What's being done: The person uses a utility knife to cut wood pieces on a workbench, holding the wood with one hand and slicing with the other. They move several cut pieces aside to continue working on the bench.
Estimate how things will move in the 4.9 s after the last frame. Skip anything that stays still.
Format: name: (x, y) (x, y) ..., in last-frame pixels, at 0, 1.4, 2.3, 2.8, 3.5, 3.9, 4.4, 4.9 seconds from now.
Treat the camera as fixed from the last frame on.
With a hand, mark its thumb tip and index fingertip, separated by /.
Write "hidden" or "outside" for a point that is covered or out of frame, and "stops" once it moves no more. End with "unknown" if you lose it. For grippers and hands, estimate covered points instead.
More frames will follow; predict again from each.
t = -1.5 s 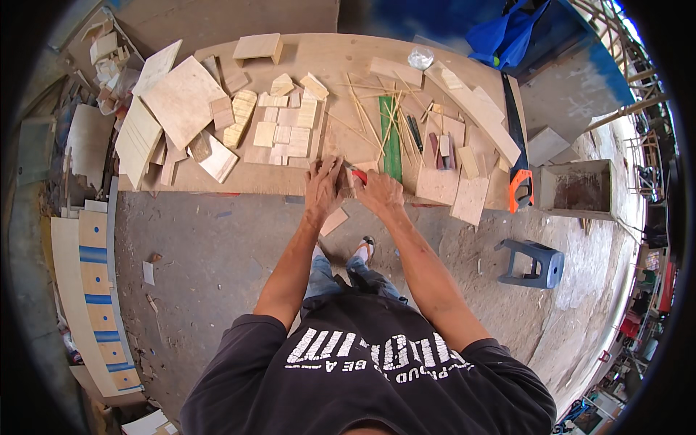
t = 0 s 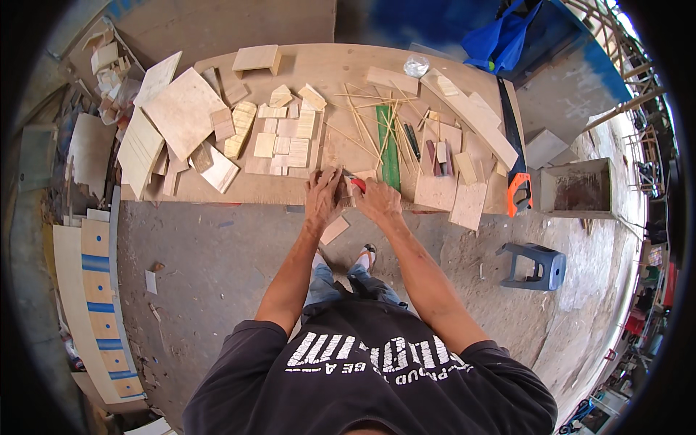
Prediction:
red utility knife: (357, 182) (403, 288) (411, 268) (411, 259) (362, 158) (349, 155) stops
small wood piece: hidden hidden (383, 223) (377, 251) (331, 183) (327, 188) (325, 188) (321, 194)
right hand: (356, 188)/(370, 190) (397, 282)/(395, 282) (405, 265)/(404, 266) (399, 254)/(396, 253) (357, 163)/(358, 160) (345, 162)/(348, 158) stops

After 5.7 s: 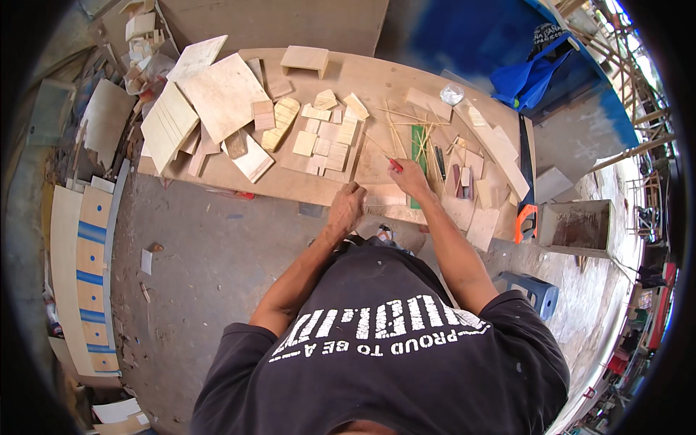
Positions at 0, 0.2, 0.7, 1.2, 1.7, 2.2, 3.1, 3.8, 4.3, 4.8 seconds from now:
red utility knife: (394, 164) (397, 164) (385, 209) (386, 199) (371, 176) (369, 194) (392, 190) (375, 188) stops
rectangular plywood strip: (385, 195) (385, 195) (385, 195) (377, 196) (375, 198) (377, 206) (381, 197) (374, 200) stops
left hand: (361, 199)/(364, 195) (363, 196)/(366, 193) (362, 203)/(370, 197) (356, 198)/(363, 192) (348, 206)/(352, 198) (359, 202)/(364, 196) (369, 201)/(370, 198) (355, 203)/(354, 192) (353, 199)/(351, 193) (358, 190)/(356, 192)
right hand: (388, 170)/(392, 169) (389, 167)/(396, 169) (385, 212)/(382, 225) (379, 198)/(384, 201) (376, 177)/(376, 172) (373, 199)/(372, 192) (389, 192)/(390, 189) (378, 189)/(376, 186) (374, 189)/(375, 185) (372, 190)/(374, 185)

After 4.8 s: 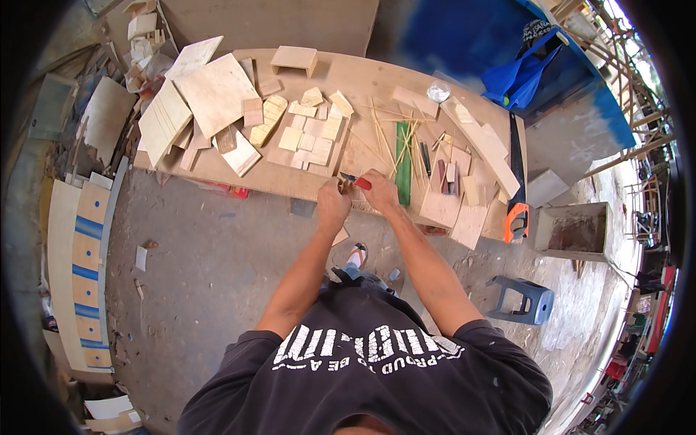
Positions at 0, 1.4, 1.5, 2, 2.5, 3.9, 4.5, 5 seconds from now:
red utility knife: (360, 182) (356, 183) (356, 184) (357, 184) (365, 202) (362, 202) (360, 200) (360, 196)
rectangular plywood strip: (359, 194) (353, 195) (353, 195) (357, 196) (370, 190) stops
left hand: (343, 186)/(342, 187) (339, 190)/(325, 189) (340, 190)/(319, 186) (347, 189)/(314, 177) (352, 188)/(316, 178) (355, 188)/(318, 177) stops
right hand: (357, 186)/(359, 181) (357, 185)/(357, 184) (356, 184)/(357, 183) (357, 184)/(355, 185) (363, 203)/(361, 215) (360, 199)/(359, 212) (359, 194)/(360, 202) (359, 193)/(361, 206)

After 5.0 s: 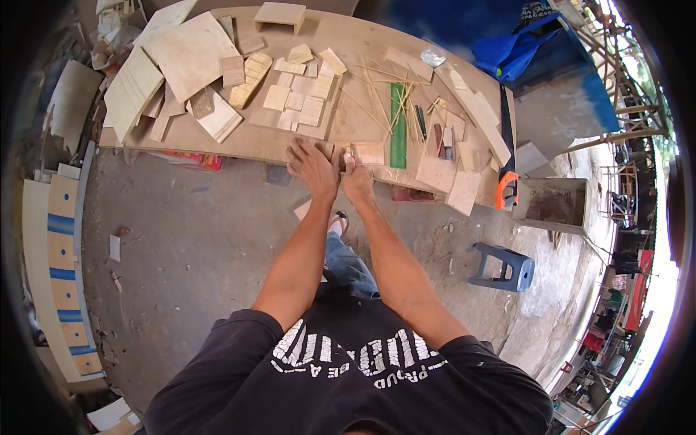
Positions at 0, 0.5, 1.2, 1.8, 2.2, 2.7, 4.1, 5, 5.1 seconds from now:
red utility knife: (350, 160) (349, 161) (348, 160) (349, 161) (352, 160) (354, 177) (333, 150) (354, 148) (352, 149)
rectangular plywood strip: (365, 153) (366, 153) (366, 152) (367, 155) (367, 152) (364, 156) (342, 154) (348, 159) (346, 160)
left hand: (341, 150)/(309, 139) (341, 157)/(340, 155) (343, 150)/(345, 146) (344, 154)/(345, 150) (344, 148)/(344, 146) (339, 156)/(339, 153) (326, 151)/(326, 144) (331, 168)/(332, 161) (333, 175)/(334, 166)
right hand: (349, 156)/(350, 170) (348, 157)/(349, 171) (348, 159)/(349, 173) (348, 160)/(351, 176) (352, 159)/(349, 180) (355, 177)/(347, 191) (345, 157)/(348, 151) (360, 155)/(361, 148) (356, 156)/(357, 150)

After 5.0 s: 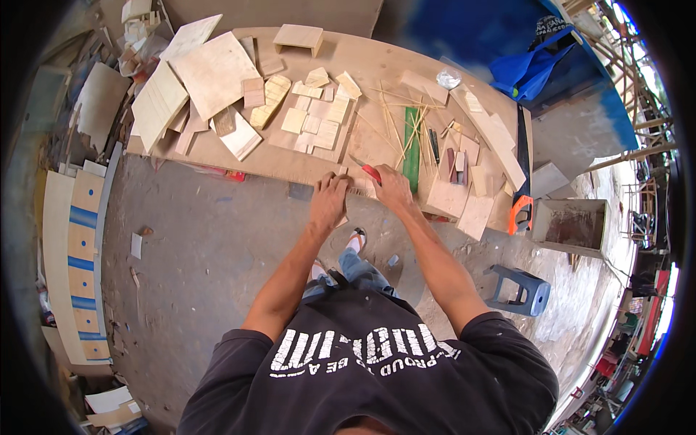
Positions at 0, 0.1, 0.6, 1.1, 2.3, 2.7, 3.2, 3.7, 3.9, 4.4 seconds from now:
red utility knife: (369, 171) (367, 172) (379, 165) (363, 171) (356, 173) (354, 173) (355, 172) (362, 171) (363, 173) (358, 176)
left hand: (346, 190)/(347, 183) (347, 197)/(349, 188) (352, 186)/(352, 176) (347, 180)/(345, 174) (358, 179)/(354, 181) (356, 177)/(353, 180) stops
right hand: (374, 178)/(376, 171) (371, 179)/(371, 173) (376, 177)/(378, 173) (370, 180)/(368, 170) (361, 180)/(362, 174) (361, 181)/(361, 174) (362, 180)/(362, 173) (370, 179)/(370, 172) (371, 180)/(370, 174) (362, 184)/(363, 175)

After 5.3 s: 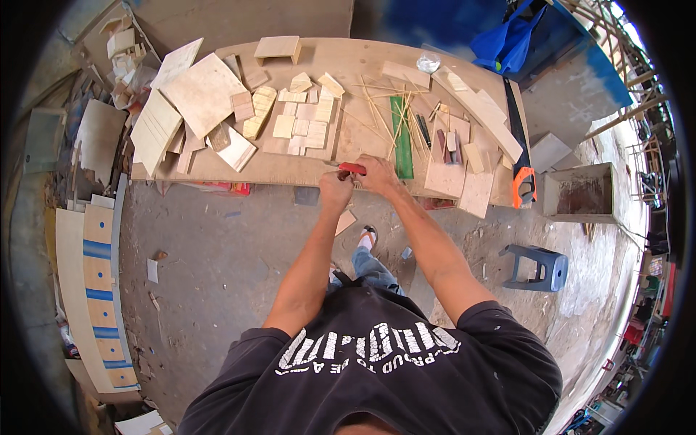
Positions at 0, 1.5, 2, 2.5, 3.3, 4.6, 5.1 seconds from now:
left hand: (349, 175)/(348, 173) (338, 177)/(338, 177) (339, 176)/(331, 173) (341, 177)/(339, 178) (351, 176)/(349, 175) stops

